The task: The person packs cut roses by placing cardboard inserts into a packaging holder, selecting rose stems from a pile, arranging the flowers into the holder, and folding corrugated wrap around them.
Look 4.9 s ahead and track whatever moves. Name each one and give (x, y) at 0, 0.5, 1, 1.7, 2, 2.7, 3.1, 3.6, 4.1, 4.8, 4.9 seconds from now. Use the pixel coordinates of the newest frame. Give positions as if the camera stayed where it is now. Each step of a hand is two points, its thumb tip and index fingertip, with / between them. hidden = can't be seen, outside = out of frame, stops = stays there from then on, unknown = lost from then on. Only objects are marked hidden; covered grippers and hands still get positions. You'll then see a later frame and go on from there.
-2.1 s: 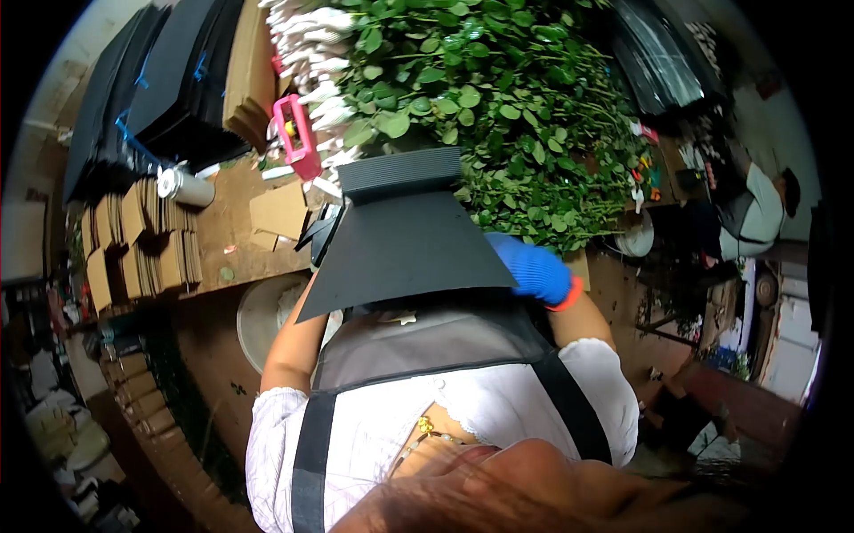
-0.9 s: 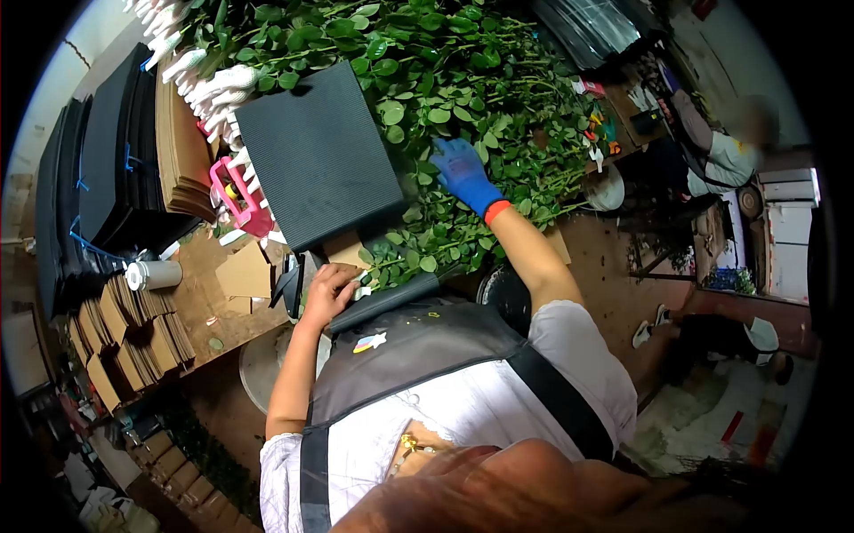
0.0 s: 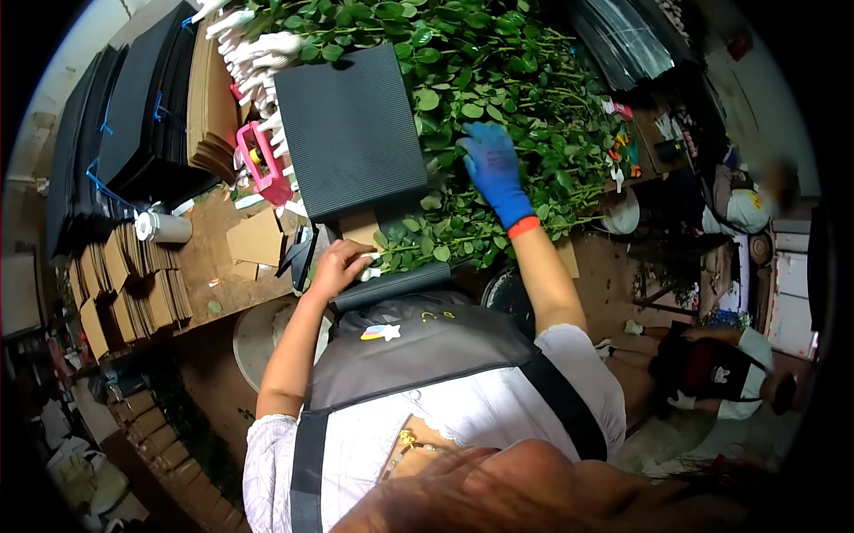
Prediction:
leafy rose stem: hidden (445, 186) (560, 122) (453, 228) (462, 229) (465, 218) (465, 218) (465, 218) hidden hidden hidden
leafy rose stem: hidden hidden hidden hidden hidden (478, 140) (521, 104) (507, 60) (476, 209) (459, 208) (459, 208)
left hand: (369, 260)/(368, 252) (369, 263)/(362, 249) (369, 260)/(363, 254) (369, 261)/(360, 226) (370, 259)/(364, 236) (364, 249)/(363, 239) (365, 249)/(363, 239) (364, 248)/(362, 238) (366, 246)/(344, 218) (364, 247)/(355, 226) (364, 248)/(355, 226)
right hand: (472, 151)/(469, 142) (514, 173)/(493, 160) (576, 154)/(570, 136) (477, 222)/(469, 218) (479, 222)/(469, 218) (508, 142)/(509, 126) (568, 134)/(572, 119) (570, 110)/(562, 85) (501, 209)/(490, 200) (484, 183)/(472, 179) (487, 177)/(476, 172)

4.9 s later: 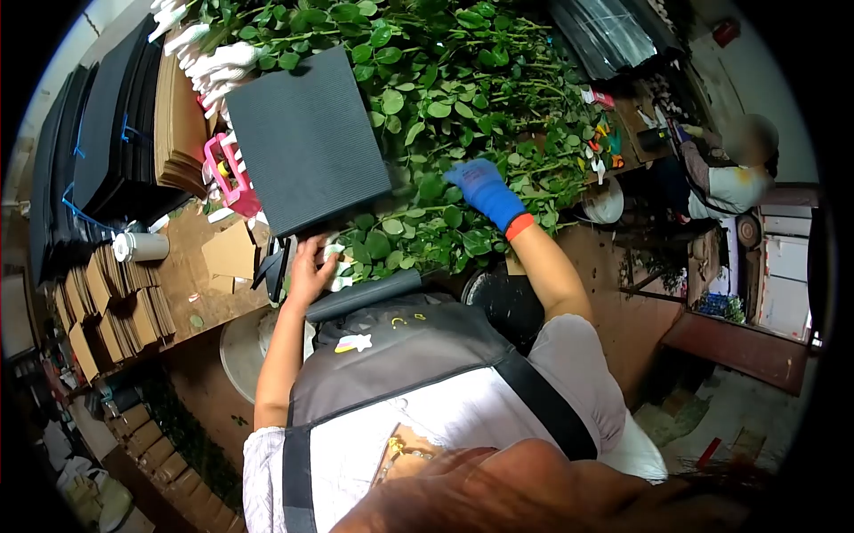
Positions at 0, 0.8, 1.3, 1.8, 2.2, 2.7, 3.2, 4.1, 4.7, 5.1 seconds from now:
leafy rose stem: hidden hidden (410, 109) (530, 114) (413, 215) (395, 216) (412, 206) (402, 208) stops
white foam bud net: hidden hidden hidden (448, 74) (323, 228) (315, 233) (279, 247) hidden hidden hidden
white foam bud net: hidden hidden hidden hidden hidden hidden (308, 243) (322, 252) (291, 312) (312, 313)
left hand: (335, 257)/(325, 236) (336, 257)/(325, 236) (336, 257)/(324, 236) (336, 256)/(323, 234) (336, 257)/(322, 244) (320, 250)/(319, 237) (276, 251)/(281, 255) (316, 256)/(308, 266) (287, 276)/(285, 287) (301, 272)/(304, 284)
right hand: (459, 176)/(447, 172) (421, 177)/(414, 168) (423, 108)/(424, 96) (601, 162)/(599, 153) (479, 197)/(471, 183) (352, 232)/(370, 217) (356, 229)/(373, 219) (351, 243)/(362, 227) (343, 257)/(352, 240) (354, 258)/(358, 249)

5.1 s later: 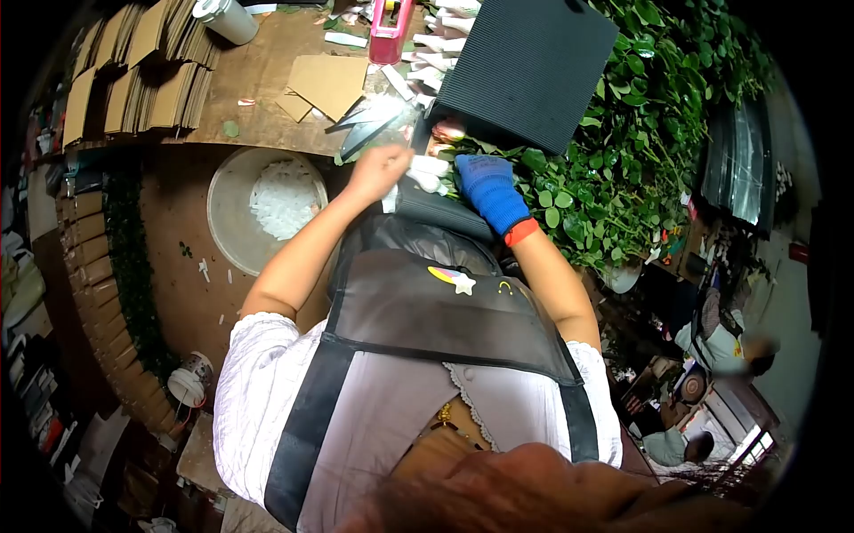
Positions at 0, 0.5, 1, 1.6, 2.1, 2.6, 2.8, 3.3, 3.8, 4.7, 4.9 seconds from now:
black corrugated wrap sheet: (512, 103) (512, 103) (512, 103) (512, 103) (512, 103) (512, 103) (512, 103) (512, 103) (512, 103) (471, 197) (466, 178)
left hand: (405, 151)/(396, 163) (427, 168)/(414, 171) (297, 202)/(287, 200) (427, 184)/(425, 138) (434, 173)/(430, 141) (436, 172)/(429, 143) (438, 165)/(431, 145) (447, 154)/(433, 128) (442, 150)/(432, 131) (421, 143)/(417, 129) (438, 162)/(433, 148)
right hand: (458, 174)/(465, 170) (442, 193)/(452, 183) (439, 186)/(440, 184) (448, 180)/(455, 170) (457, 171)/(465, 167) (447, 164)/(458, 159) (451, 164)/(462, 155) (454, 155)/(462, 151) (463, 152)/(462, 136) (492, 189)/(493, 154) (472, 199)/(474, 157)

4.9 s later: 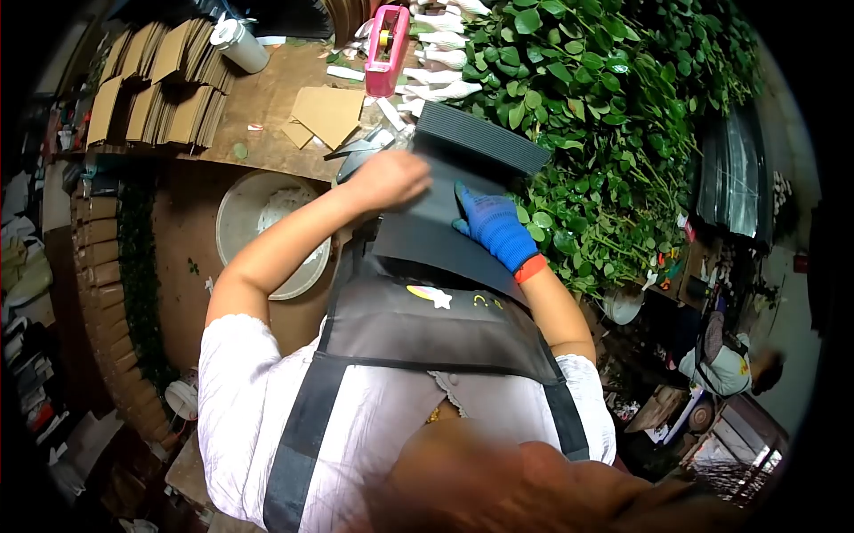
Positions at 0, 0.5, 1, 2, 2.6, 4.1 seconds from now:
black corrugated wrap sheet: (451, 203) (464, 178) (470, 173) (477, 169) (484, 180) (484, 180)
brown cardboard insert: (328, 115) (328, 115) (319, 105) (443, 186) (460, 187) (484, 185)
left hand: (422, 186)/(417, 173) (431, 205)/(465, 180) (445, 205)/(468, 182) (422, 193)/(434, 187) stops
right hand: (457, 224)/(460, 183) (423, 236)/(424, 217) (338, 118)/(337, 89) (442, 198)/(455, 195) (626, 115)/(629, 93) (554, 160)/(554, 152)

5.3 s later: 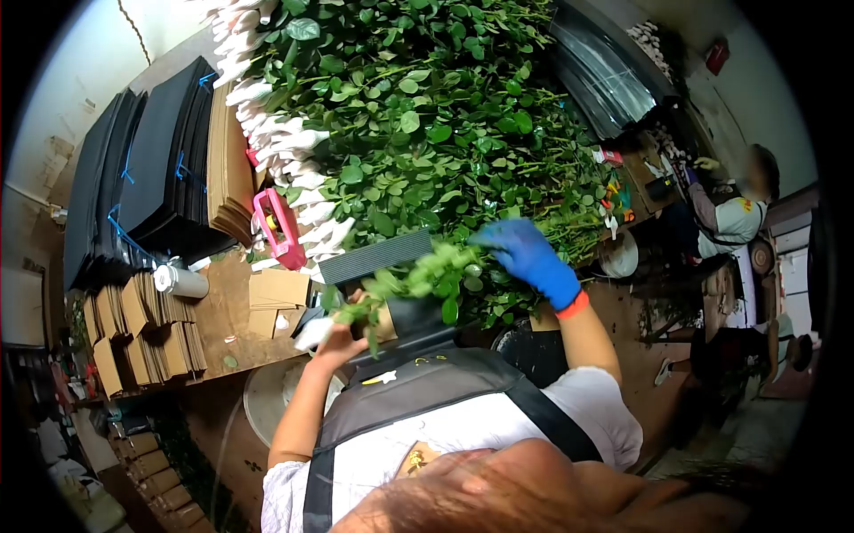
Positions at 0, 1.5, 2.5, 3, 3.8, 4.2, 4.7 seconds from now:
leafy rose stem: (440, 270) (464, 313) (464, 313) (464, 313) hidden hidden hidden
leafy rose stem: hidden (395, 173) (464, 292) (464, 292) hidden hidden hidden
leafy rose stem: hidden hidden (452, 200) (433, 214) (458, 288) (458, 288) hidden
leafy rose stem: hidden hidden hidden hidden (440, 202) (391, 201) (460, 286)
left hand: (376, 337)/(363, 301) (379, 344)/(377, 328) (376, 333)/(373, 320) (374, 328)/(375, 316) (376, 328)/(373, 317) (375, 328)/(373, 317) (378, 328)/(372, 302)
right hand: (493, 248)/(472, 240) (442, 173)/(423, 155) (478, 196)/(472, 183) (528, 201)/(507, 179) (475, 216)/(463, 198) (451, 196)/(425, 183) (477, 276)/(468, 267)

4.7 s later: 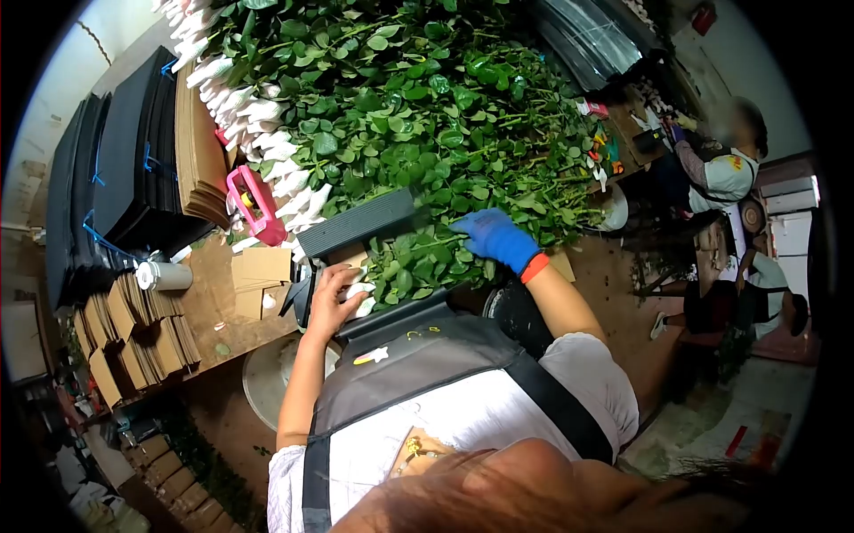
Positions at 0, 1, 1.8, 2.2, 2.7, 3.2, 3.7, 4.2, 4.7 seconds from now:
leafy rose stem: hidden (393, 131) (447, 230) (447, 228) (447, 228) hidden hidden hidden hidden
leafy rose stem: hidden hidden hidden (412, 134) (395, 154) (440, 224) stops
white foam bud net: hidden hidden hidden hidden (272, 244) (344, 277) (349, 258) (329, 267) (342, 264)
left hand: (365, 297)/(356, 270) (365, 294)/(356, 272) (359, 279)/(336, 252) (360, 279)/(351, 255) (355, 269)/(349, 256) (357, 273)/(349, 258) (354, 267)/(340, 256) (313, 282)/(318, 286) (332, 265)/(334, 277)
right hand: (464, 234)/(454, 225) (434, 118)/(433, 106) (480, 220)/(474, 215) (430, 127)/(424, 116) (442, 138)/(435, 128) (486, 210)/(471, 201) (370, 256)/(371, 238) (370, 251)/(379, 238) (371, 253)/(381, 239)

